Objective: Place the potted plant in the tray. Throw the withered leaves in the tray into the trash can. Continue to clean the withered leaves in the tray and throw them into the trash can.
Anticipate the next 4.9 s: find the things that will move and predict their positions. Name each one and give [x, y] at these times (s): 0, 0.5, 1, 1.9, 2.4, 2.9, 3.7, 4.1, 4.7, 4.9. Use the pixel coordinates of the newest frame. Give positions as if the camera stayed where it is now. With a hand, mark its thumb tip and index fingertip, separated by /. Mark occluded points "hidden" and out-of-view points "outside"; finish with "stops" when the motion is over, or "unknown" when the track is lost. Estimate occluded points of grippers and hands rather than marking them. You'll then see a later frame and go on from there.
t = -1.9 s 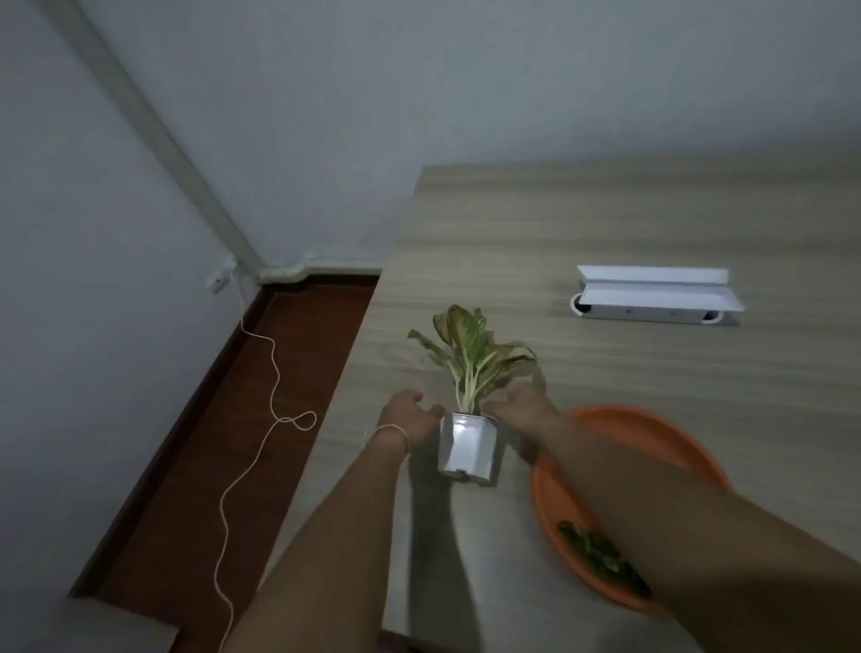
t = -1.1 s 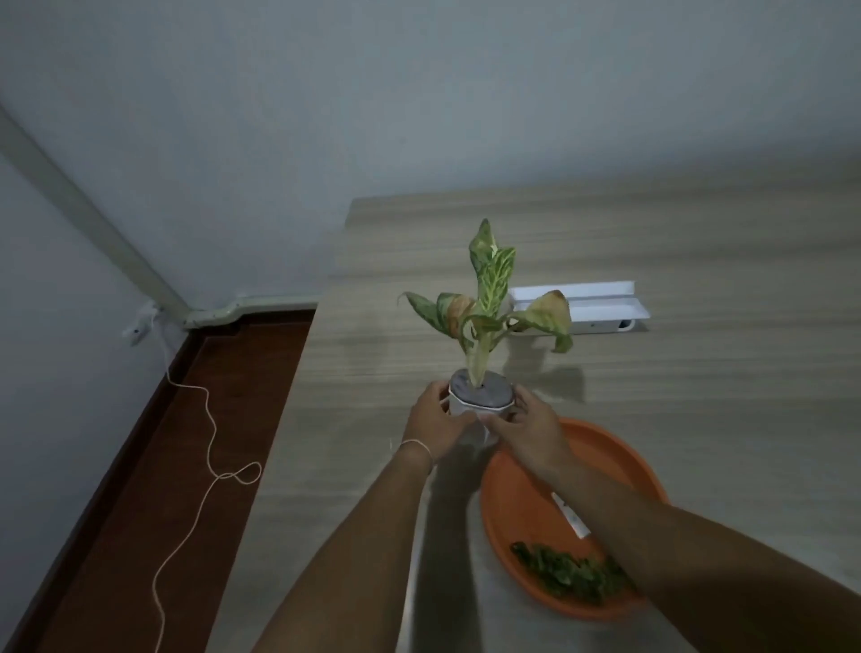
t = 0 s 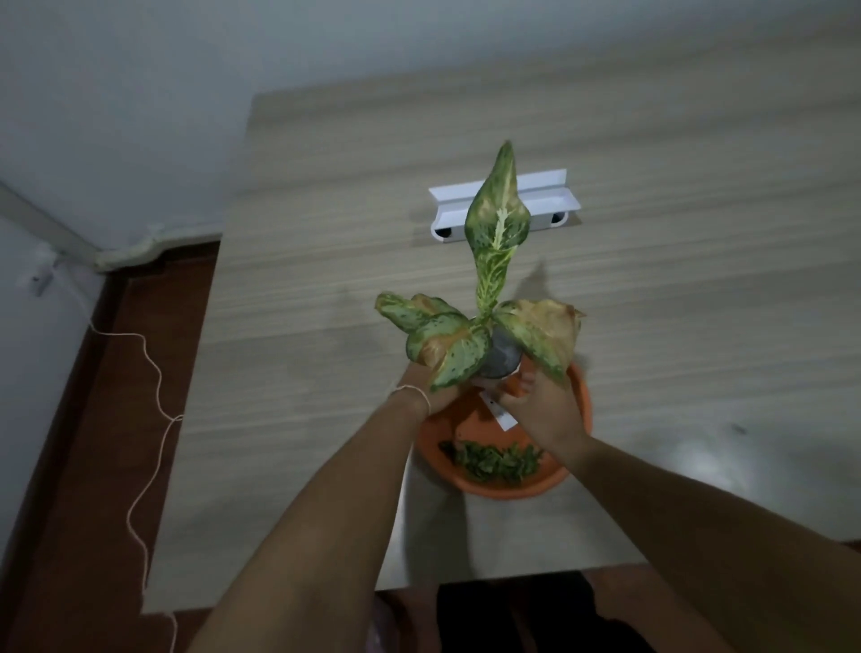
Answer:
bunch of withered leaves: [495, 460] [478, 454] [482, 453] [368, 463] outside outside hidden hidden hidden hidden
bunch of withered leaves: hidden hidden hidden [520, 453] [520, 453] [520, 453] [520, 453] [520, 453] [497, 463] [497, 465]
left hand: [477, 381]/[465, 358] [471, 462]/[470, 430] [464, 450]/[465, 442] [282, 568]/[282, 577] outside outside [232, 604]/[231, 589] [493, 462]/[488, 446] [498, 468]/[481, 461] [506, 468]/[486, 467]
right hand: [485, 388]/[500, 364] [473, 469]/[474, 448] [486, 445]/[476, 445] [367, 481]/[358, 472] outside outside [324, 538]/[317, 528] [550, 452]/[558, 449] [515, 466]/[505, 459] [519, 464]/[515, 472]

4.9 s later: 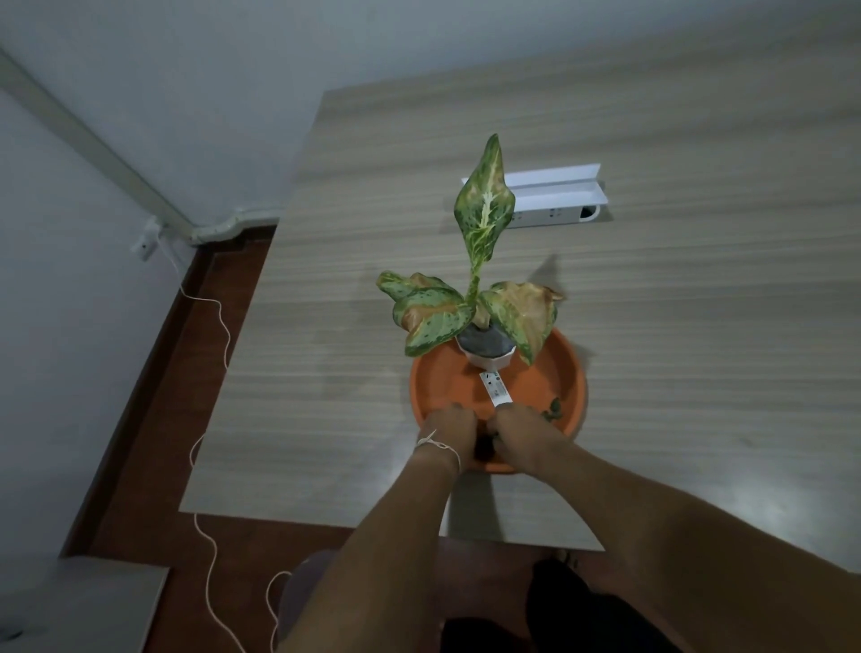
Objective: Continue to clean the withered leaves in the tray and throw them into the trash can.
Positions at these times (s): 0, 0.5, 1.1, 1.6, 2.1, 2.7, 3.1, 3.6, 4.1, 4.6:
bunch of withered leaves: [484, 439] [493, 406] [373, 434] [179, 621] outside outside hidden hidden hidden hidden
small bunch of leaf scraps: hidden hidden [506, 449] [506, 449] [506, 449] [506, 449] [506, 449] [525, 427] [504, 440] [502, 439]
left hand: [489, 440]/[472, 438] [464, 413]/[470, 413] [315, 471]/[320, 466] outside outside [183, 623]/[196, 612] [407, 431]/[404, 412] [484, 436]/[475, 429] [498, 445]/[493, 437] [506, 447]/[495, 447]
right hand: [502, 439]/[498, 447] [502, 407]/[490, 401] [382, 431]/[375, 429] [182, 625]/[180, 621] outside [299, 535]/[302, 542] [497, 409]/[498, 412] [532, 441]/[534, 417] [523, 435]/[507, 424] [519, 441]/[518, 447]

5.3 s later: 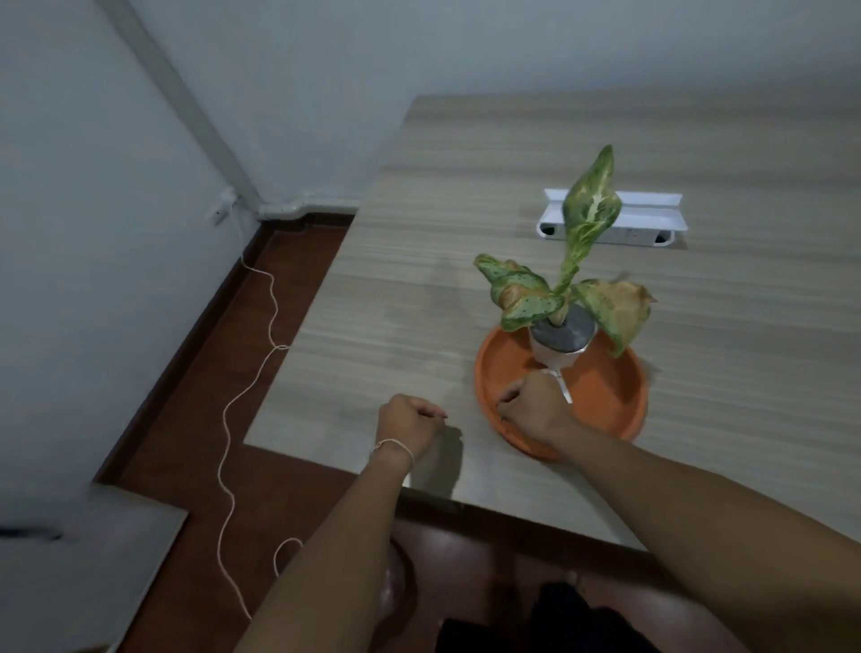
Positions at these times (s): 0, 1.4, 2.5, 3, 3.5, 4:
small bunch of leaf scraps: [504, 403] [279, 602] hidden hidden hidden hidden
single withered leaf scrap: hidden [510, 469] hidden [451, 415] [212, 535] [195, 624]
left hand: [439, 422]/[445, 419] [246, 564]/[250, 557] [449, 447]/[453, 444] [305, 518]/[312, 513] [209, 557]/[212, 552] [168, 622]/[175, 613]
right hand: [504, 411]/[498, 414] [326, 482]/[326, 483] [570, 429]/[569, 433] [466, 415]/[475, 431] [245, 520]/[250, 527] [206, 585]/[210, 582]

